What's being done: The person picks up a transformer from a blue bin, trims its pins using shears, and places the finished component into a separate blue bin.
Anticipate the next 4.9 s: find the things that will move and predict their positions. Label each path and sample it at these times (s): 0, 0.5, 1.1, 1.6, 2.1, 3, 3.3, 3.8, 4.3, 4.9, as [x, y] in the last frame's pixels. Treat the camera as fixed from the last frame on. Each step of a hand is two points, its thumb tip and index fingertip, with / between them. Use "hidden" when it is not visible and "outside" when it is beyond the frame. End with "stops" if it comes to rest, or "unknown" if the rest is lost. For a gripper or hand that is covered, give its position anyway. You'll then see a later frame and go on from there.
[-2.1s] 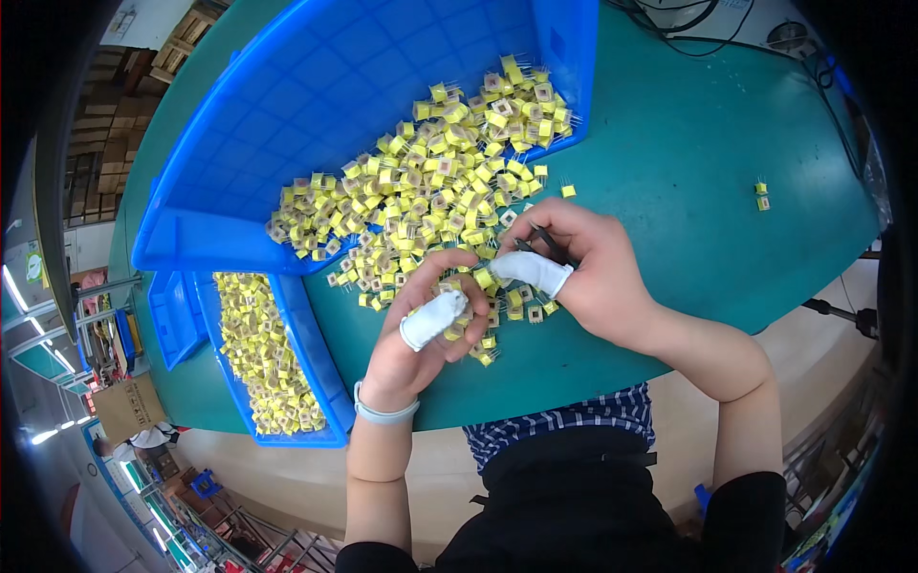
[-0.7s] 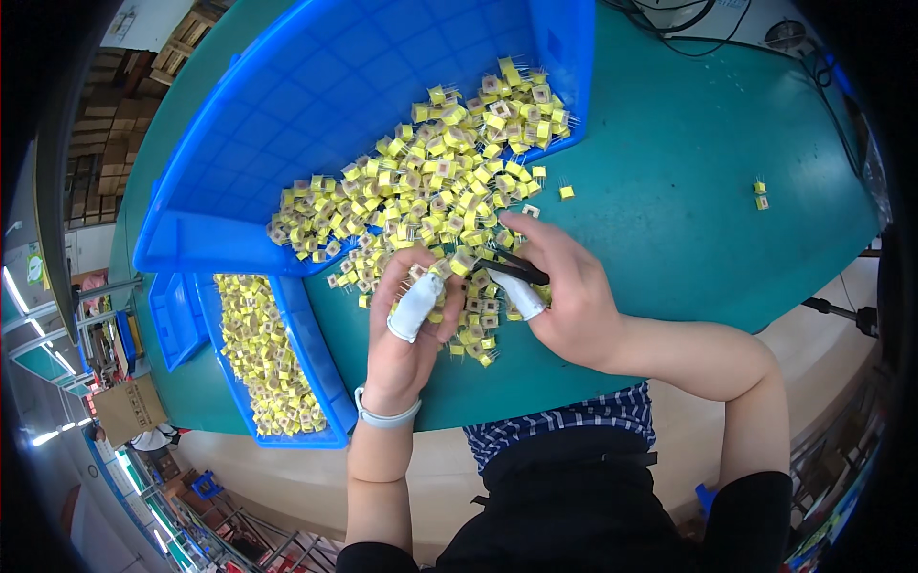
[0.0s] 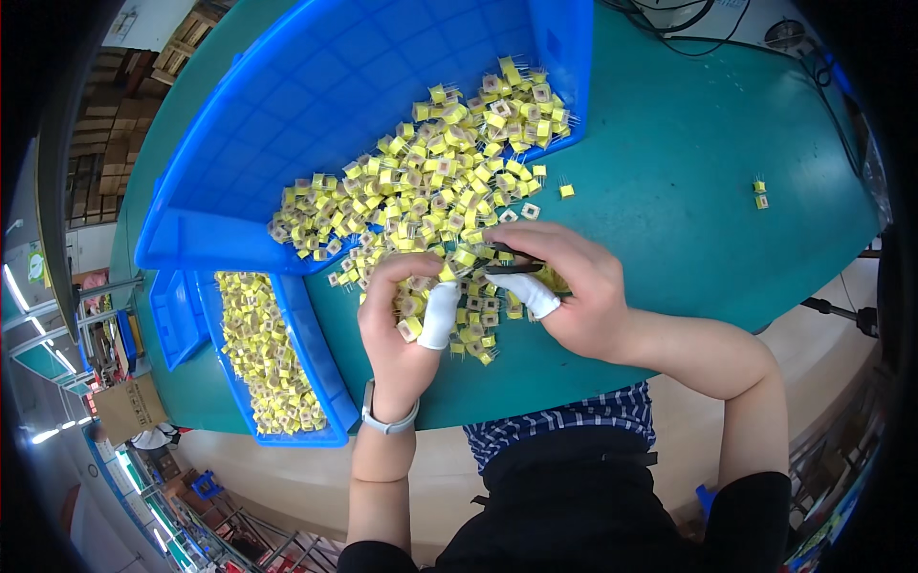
black shears with yellow handles: [514, 264] [509, 260] [492, 282] [500, 280] [481, 290] [478, 306] [479, 306] [480, 311] [526, 259] [538, 223]
handful of yellow transformers: [412, 312] [391, 296] [436, 317] [433, 312] [438, 334] [439, 342] [435, 341] [448, 341] [309, 352] hidden
small yellow transformer: [449, 269] [430, 272] [449, 289] [437, 286] [445, 308] [449, 323] [445, 323] [459, 325] [299, 326] hidden
left hand: [449, 287]/[427, 267] [416, 279]/[416, 256] [429, 299]/[435, 281] [410, 280]/[436, 274] [415, 282]/[463, 294] [428, 283]/[483, 292] [426, 282]/[466, 316] [439, 292]/[487, 295] [268, 337]/[291, 315] [226, 342]/[209, 322]
right hand: [500, 277]/[498, 235] [502, 267]/[492, 224] [509, 287]/[481, 261] [505, 287]/[482, 251] [515, 287]/[481, 264] [518, 297]/[483, 281] [518, 300]/[484, 281] [517, 304]/[482, 285] [525, 267]/[512, 238] [517, 241]/[516, 196]

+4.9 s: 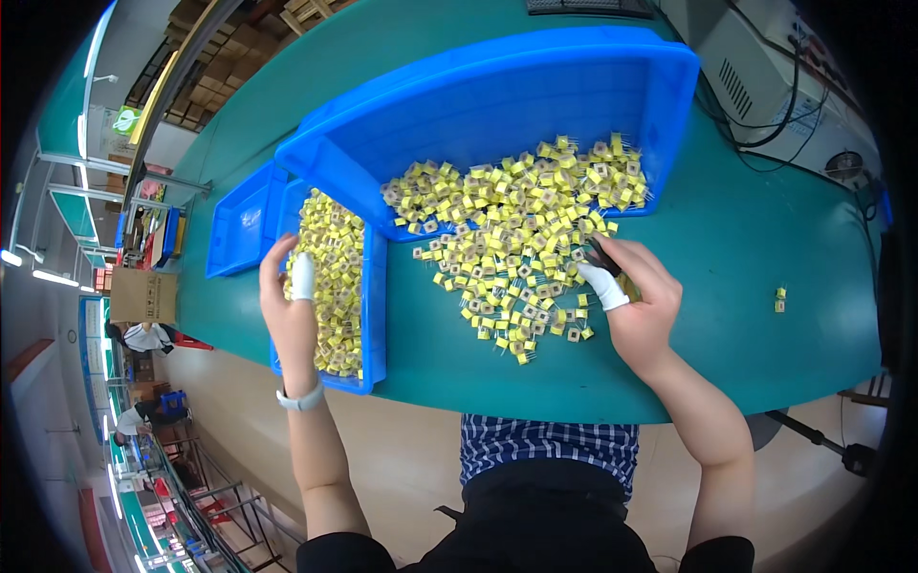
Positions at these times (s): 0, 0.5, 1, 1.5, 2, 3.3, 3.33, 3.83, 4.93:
black shears with yellow handles: [605, 261] [609, 246] [606, 258] [572, 284] [569, 284] [547, 297] [547, 297] [547, 296] [565, 285]
small yellow transformer: hidden hidden hidden [529, 275] [531, 274] [517, 291] [516, 290] [515, 292] hidden
left hand: [304, 263]/[295, 240] [500, 257]/[499, 224] [503, 271]/[512, 245] [528, 290]/[521, 265] [515, 281]/[517, 262] [508, 259]/[522, 283] [508, 259]/[522, 282] [520, 275]/[523, 283] [513, 267]/[519, 236]
right hand: [585, 269]/[596, 235] [594, 256]/[604, 222] [584, 267]/[595, 235] [567, 296]/[570, 260] [571, 301]/[566, 264] [569, 312]/[552, 283] [570, 311]/[553, 282] [572, 310]/[554, 281] [566, 297]/[566, 264]

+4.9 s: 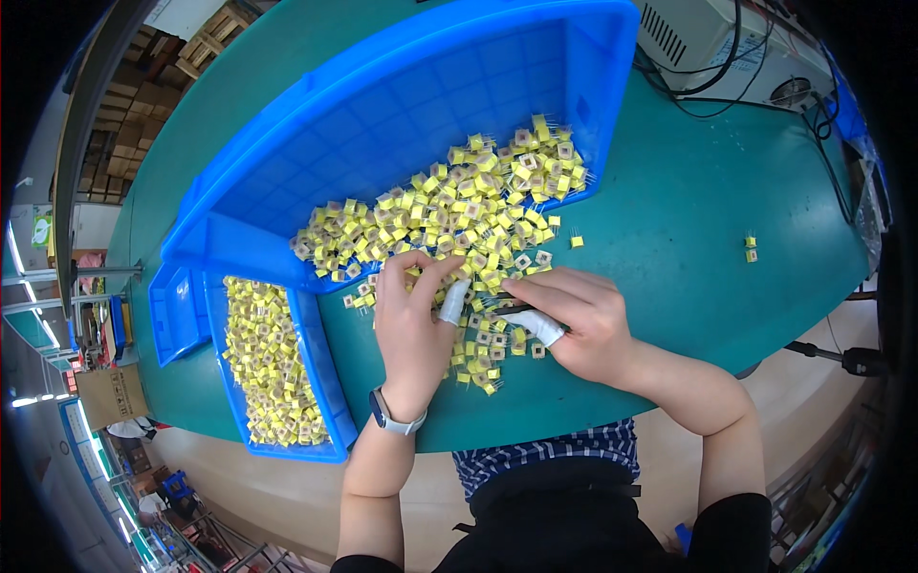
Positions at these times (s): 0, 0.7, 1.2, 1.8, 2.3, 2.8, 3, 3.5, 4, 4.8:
black shears with yellow handles: [516, 305] [512, 303] [512, 307] [515, 305] [501, 326] [494, 333] [493, 333] [504, 319] [527, 296] [515, 305]
small yellow transformer: hidden [473, 303] [478, 310] [460, 305] [453, 333] [464, 340] [459, 340] [440, 326] hidden hidden
left hand: [455, 291]/[452, 258] [480, 319]/[462, 294] [488, 324]/[467, 302] [446, 302]/[470, 304] [421, 294]/[465, 336] [433, 301]/[470, 346] [433, 300]/[467, 347] [409, 288]/[460, 331] [443, 286]/[437, 264] [453, 297]/[451, 279]
right hand: [520, 315]/[511, 283] [520, 315]/[511, 283] [522, 318]/[509, 289] [521, 318]/[510, 285] [519, 334]/[503, 304] [524, 341]/[500, 313] [524, 341]/[500, 313] [520, 331]/[506, 304] [527, 307]/[521, 275] [520, 317]/[512, 283]

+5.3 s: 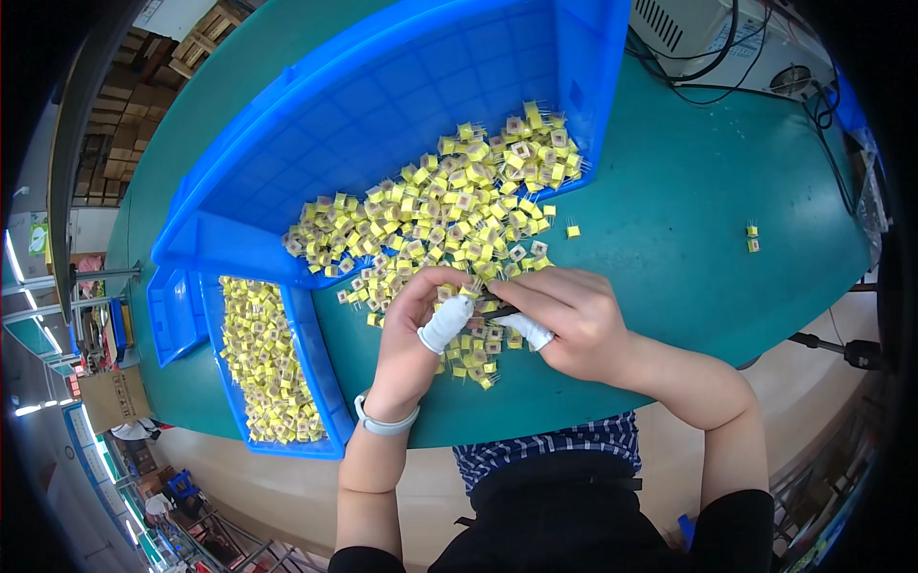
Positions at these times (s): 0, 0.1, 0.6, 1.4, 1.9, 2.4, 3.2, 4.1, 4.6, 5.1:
black shears with yellow handles: [502, 307] [505, 304] [505, 299] [506, 292] [518, 287] [516, 291] [519, 285] [522, 268] [504, 290] [509, 296]
small yellow transformer: [470, 289] [465, 287] [470, 292] [475, 292] [467, 285] [470, 297] [467, 292] [438, 304] hidden hidden
small yellow transformer: hidden hidden hidden hidden hidden hidden hidden hidden [491, 319] [469, 301]
handful of yellow transformers: hidden hidden [436, 297] [436, 301] [444, 294] [473, 320] [446, 296] [437, 308] [459, 327] [440, 311]
left hand: [464, 303]/[465, 277] [462, 303]/[461, 275] [477, 309]/[459, 279] [479, 307]/[459, 283] [469, 302]/[463, 267] [459, 298]/[479, 260] [476, 312]/[463, 280] [478, 315]/[457, 288] [506, 333]/[494, 302] [486, 316]/[466, 290]
right hand: [515, 317]/[499, 286] [515, 315]/[501, 284] [520, 309]/[507, 280] [531, 305]/[512, 277] [522, 300]/[514, 268] [525, 304]/[502, 277] [512, 304]/[506, 270] [517, 295]/[511, 255] [508, 310]/[488, 281] [513, 309]/[502, 278]

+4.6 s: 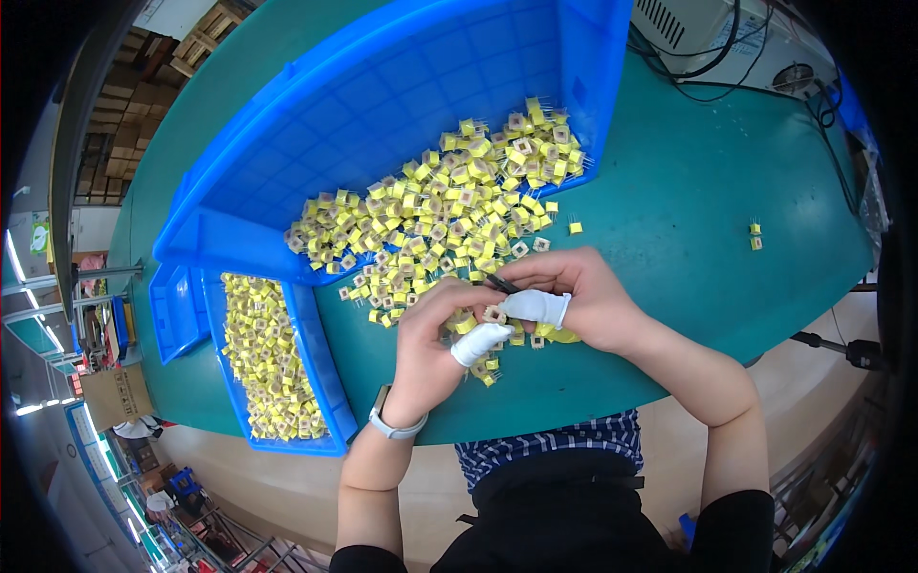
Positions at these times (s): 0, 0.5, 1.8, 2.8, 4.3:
black shears with yellow handles: [506, 286] [511, 292] [511, 296] [504, 310] [564, 307]
small yellow transformer: [493, 315] [471, 297] [470, 296] [468, 317] hidden
handful of yellow transformers: [462, 324] [442, 307] [446, 304] [453, 334] [461, 318]
left hand: [508, 330]/[497, 298] [488, 312]/[469, 286] [484, 308]/[471, 278] [446, 292]/[461, 310] [481, 320]/[500, 285]
right hand: [510, 306]/[491, 277] [516, 305]/[505, 274] [516, 308]/[507, 280] [514, 323]/[502, 293] [505, 339]/[497, 304]

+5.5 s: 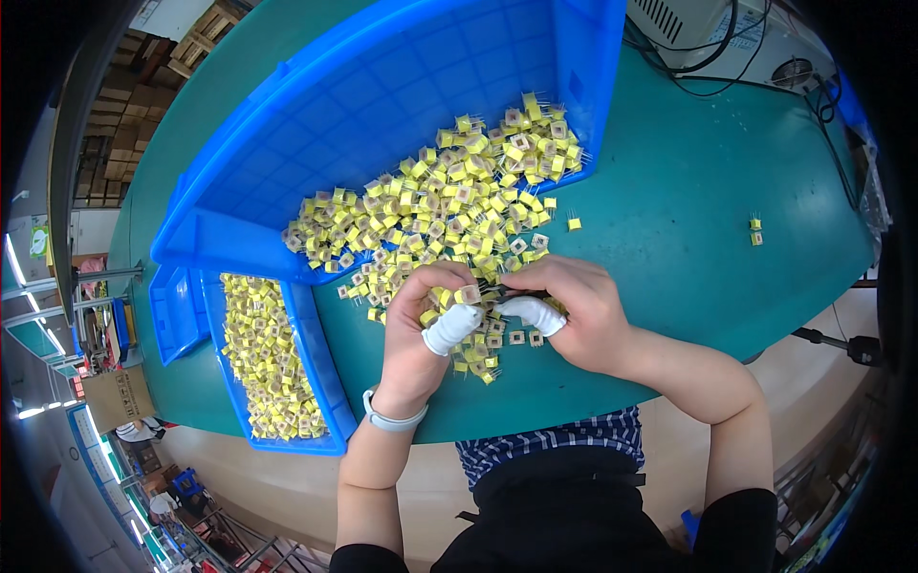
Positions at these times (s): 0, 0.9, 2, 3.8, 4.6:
black shears with yellow handles: [514, 294] [515, 299] [514, 310] [562, 309] [537, 289]
small yellow transformer: [468, 295] [467, 296] [430, 296] hidden hidden
small yellow transformer: hidden hidden hidden [500, 319] [484, 298]
handful of yellow transformers: [435, 307] [437, 303] [427, 320] hidden [457, 301]
left hand: [478, 315]/[460, 289] [466, 303]/[464, 284] [400, 275]/[437, 286] [485, 313]/[515, 293] [464, 306]/[480, 278]
right hand: [513, 309]/[510, 286] [514, 310]/[510, 288] [506, 331]/[503, 301] [510, 321]/[516, 313] [504, 316]/[512, 261]

